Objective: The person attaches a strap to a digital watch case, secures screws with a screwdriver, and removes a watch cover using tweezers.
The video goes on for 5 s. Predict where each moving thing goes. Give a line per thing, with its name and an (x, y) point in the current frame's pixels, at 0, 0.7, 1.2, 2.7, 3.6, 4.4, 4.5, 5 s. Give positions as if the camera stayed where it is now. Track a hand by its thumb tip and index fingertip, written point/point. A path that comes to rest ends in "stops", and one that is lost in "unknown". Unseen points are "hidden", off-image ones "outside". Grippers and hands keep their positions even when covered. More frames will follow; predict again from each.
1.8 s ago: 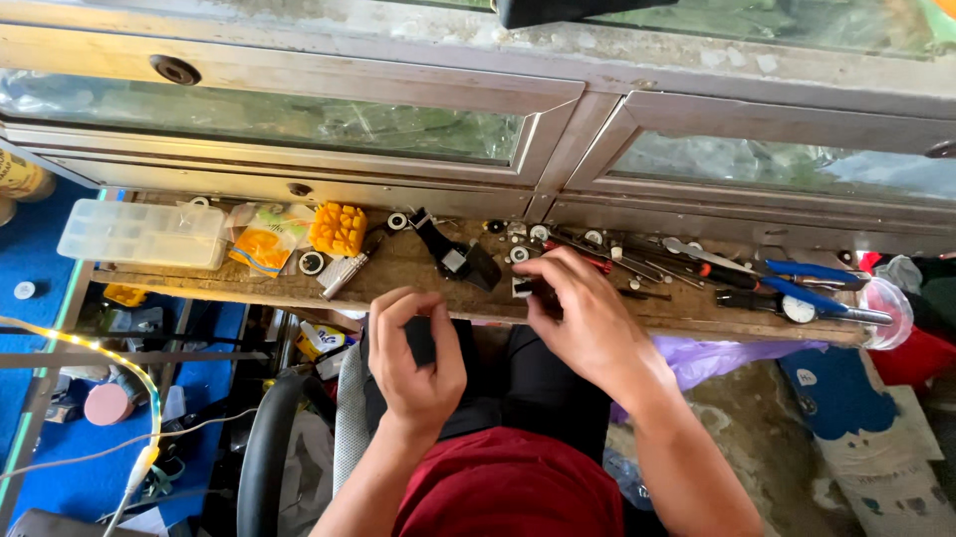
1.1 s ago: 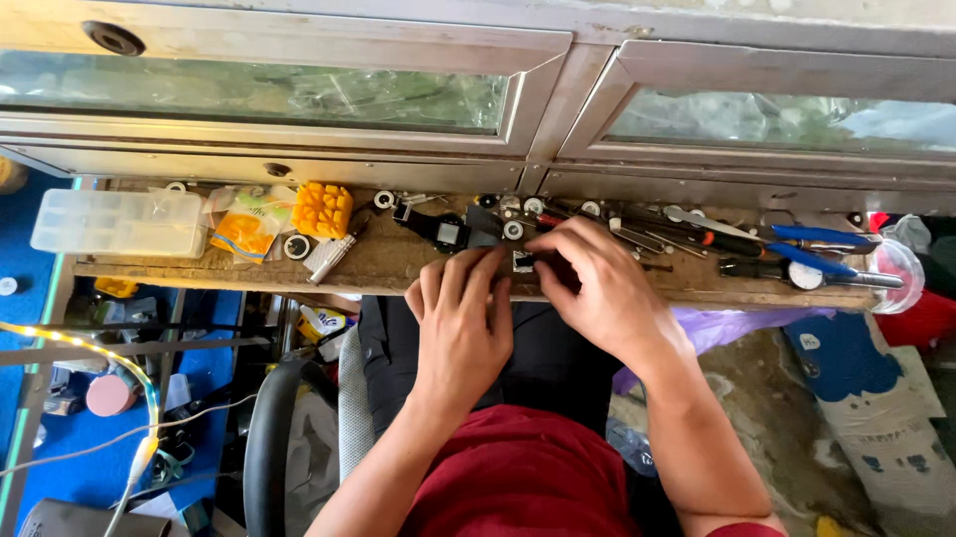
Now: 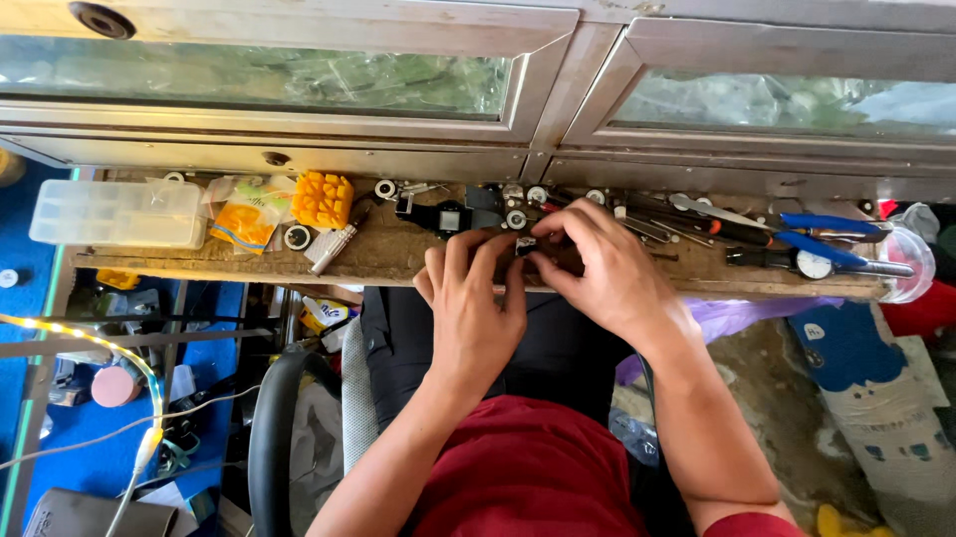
small watch module with blue LED: (524, 245) (518, 240) (515, 236) (517, 229) (516, 229) (512, 228) stops
left hand: (516, 260)/(514, 240) (504, 245)/(509, 232) (510, 246)/(518, 225) (507, 242)/(508, 217) (511, 240)/(510, 222) (507, 240)/(505, 218) stops
right hand: (535, 263)/(537, 239) (535, 247)/(531, 234) (535, 236)/(528, 224) (539, 232)/(537, 219) (534, 233)/(532, 222) (527, 239)/(530, 226) (526, 239)/(528, 229) (522, 240)/(520, 231)

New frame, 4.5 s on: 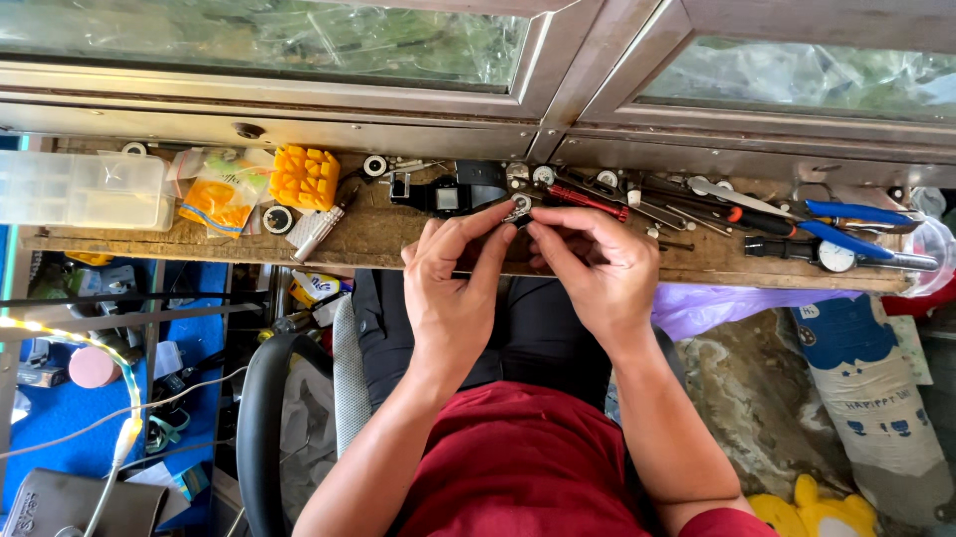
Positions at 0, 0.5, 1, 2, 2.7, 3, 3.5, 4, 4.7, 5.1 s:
left hand: (514, 230)/(512, 205) (511, 227)/(508, 206) (514, 230)/(510, 203) (510, 228)/(518, 203) (518, 225)/(524, 192) (518, 224)/(528, 200) (524, 234)/(526, 222) stops
right hand: (533, 227)/(537, 216) (528, 228)/(528, 217) (532, 229)/(536, 216) (576, 259)/(571, 243) (553, 231)/(552, 217) (552, 221)/(550, 207) (539, 228)/(540, 215) stops

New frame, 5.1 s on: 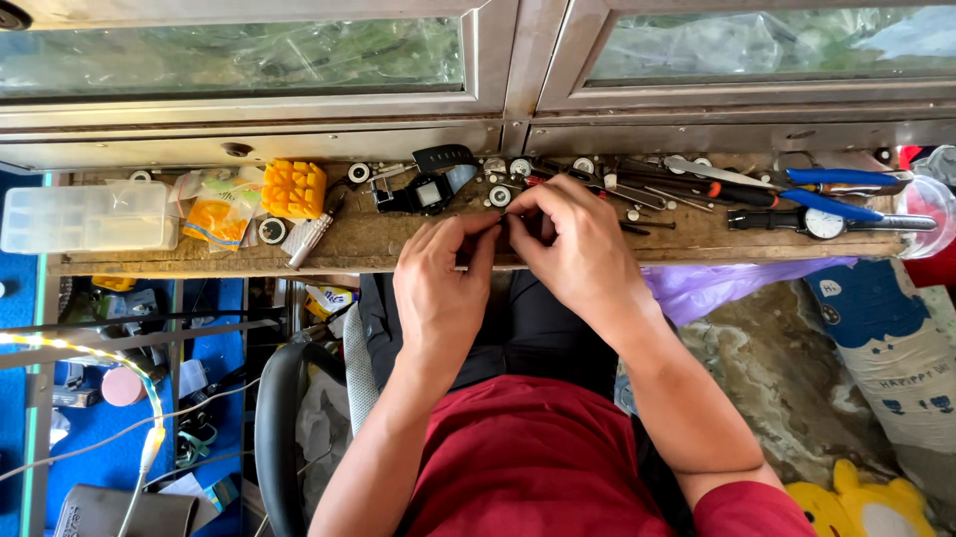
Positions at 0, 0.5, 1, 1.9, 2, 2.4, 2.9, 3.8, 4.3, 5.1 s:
small watch module with blue LED: (503, 216) (500, 215) (493, 208) (491, 212) (491, 213) (496, 210) (483, 206) (504, 204) (508, 209) (521, 231)
left hand: (496, 225)/(497, 219) (491, 221)/(492, 215) (484, 217)/(491, 205) (480, 221)/(489, 194) (482, 222)/(491, 197) (484, 218)/(490, 192) (465, 214)/(471, 195) (488, 221)/(486, 199) (491, 224)/(490, 203) (503, 238)/(506, 217)
right hand: (515, 220)/(513, 211) (520, 222)/(515, 213) (506, 232)/(501, 221) (501, 224)/(492, 221) (500, 225)/(493, 222) (513, 223)/(509, 219) (524, 222)/(517, 208) (531, 213)/(540, 186) (531, 217)/(545, 200) (534, 235)/(540, 215)

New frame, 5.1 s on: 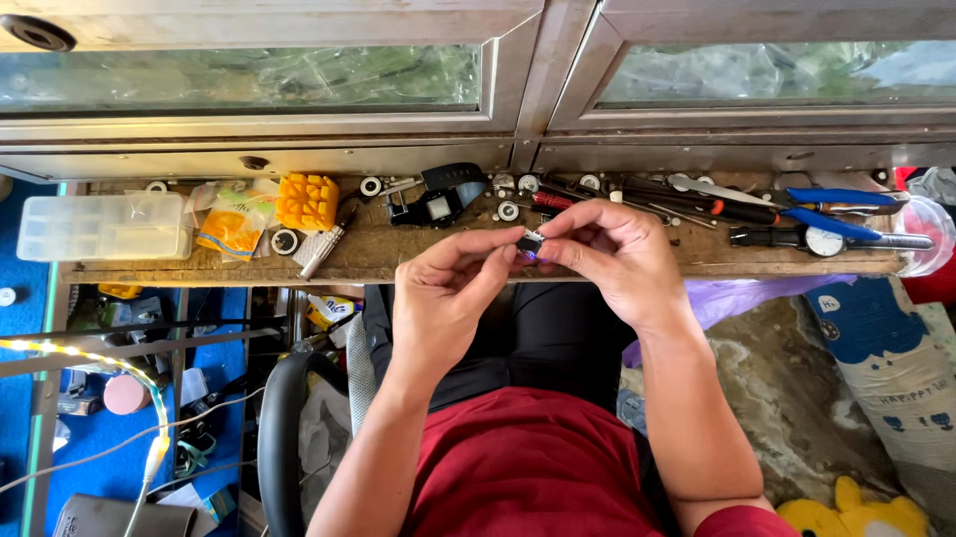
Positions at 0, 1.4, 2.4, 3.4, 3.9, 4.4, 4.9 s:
small watch module with blue LED: (529, 245) (531, 240) (523, 245) (533, 243) (530, 246) (526, 245) (539, 225)
left hand: (511, 252)/(515, 232) (520, 249)/(523, 228) (515, 245)/(520, 228) (516, 251)/(525, 245) (507, 246)/(518, 245) (509, 246)/(520, 242) (483, 254)/(490, 230)
right hand: (541, 249)/(547, 229) (551, 252)/(550, 223) (545, 266)/(544, 230) (551, 245)/(539, 233) (550, 255)/(537, 231) (542, 261)/(537, 227) (539, 251)/(536, 208)

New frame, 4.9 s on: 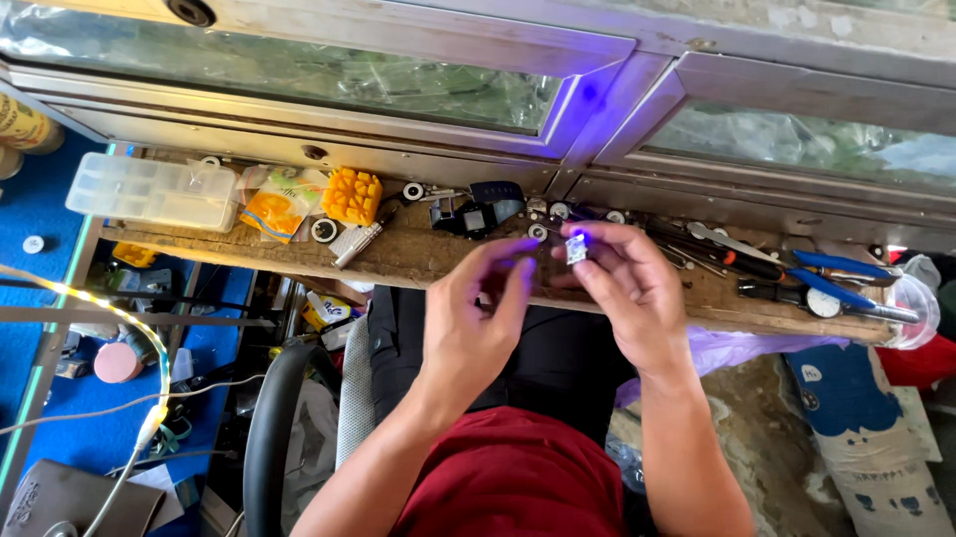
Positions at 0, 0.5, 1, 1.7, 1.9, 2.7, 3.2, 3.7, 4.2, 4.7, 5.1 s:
black digital watch with strap: (474, 219) (474, 219) (472, 234) (473, 241) (476, 244) (489, 241) stops
small watch module with blue LED: (577, 248) (543, 219) (531, 228) (536, 241) (528, 230) (485, 230) (498, 223) (500, 228) (499, 230) (487, 234) (467, 235)
left hand: (529, 265)/(537, 244) (437, 224)/(428, 195) (431, 216)/(413, 187) (499, 258)/(451, 205) (512, 276)/(453, 217) (506, 270)/(459, 234) (511, 264)/(463, 239) (511, 262)/(468, 244) (509, 264)/(467, 243) (506, 270)/(456, 233) (500, 275)/(455, 231)
right hand: (574, 271)/(576, 232) (546, 236)/(550, 199) (532, 244)/(531, 212) (537, 259)/(536, 225) (528, 249)/(534, 218) (484, 243)/(492, 224) (498, 234)/(503, 211) (498, 238)/(504, 219) (496, 242)/(505, 223) (485, 245)/(496, 225) (472, 246)/(478, 226)

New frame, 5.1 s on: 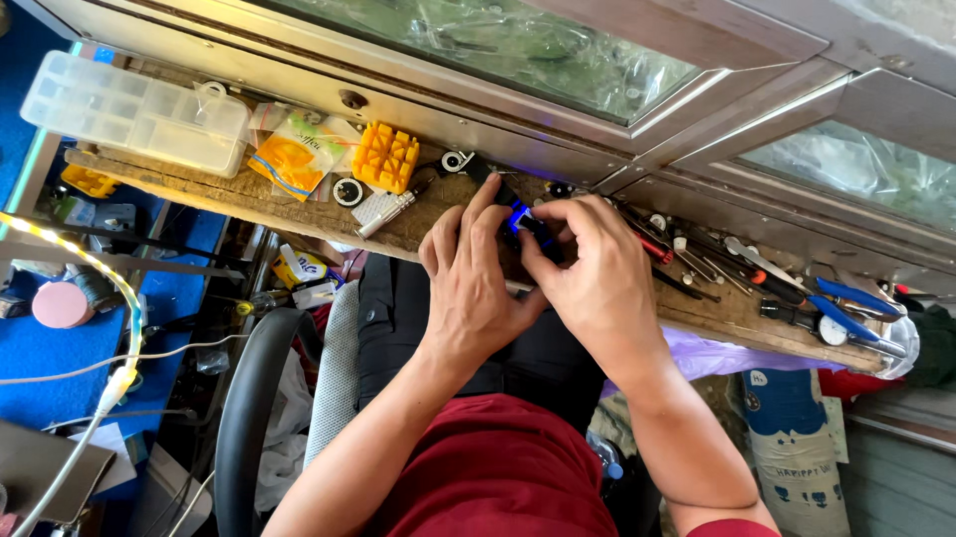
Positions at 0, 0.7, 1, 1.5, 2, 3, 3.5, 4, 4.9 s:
black digital watch with strap: (518, 225) (520, 231) (518, 229) (516, 228) (522, 225) (533, 221) (536, 223) (534, 231) (539, 225)
left hand: (543, 267)/(508, 215) (552, 264)/(508, 216) (553, 262)/(510, 218) (549, 263)/(509, 217) (554, 259)/(519, 224) (557, 257)/(531, 229) (530, 269)/(531, 221) (530, 258)/(538, 227) (528, 234)/(527, 216)
right hand: (525, 234)/(538, 214) (537, 223)/(538, 219) (531, 234)/(533, 219) (524, 233)/(536, 225) (530, 228)/(537, 229) (574, 237)/(554, 223) (593, 249)/(547, 220) (566, 259)/(561, 233) (563, 219)/(544, 220)

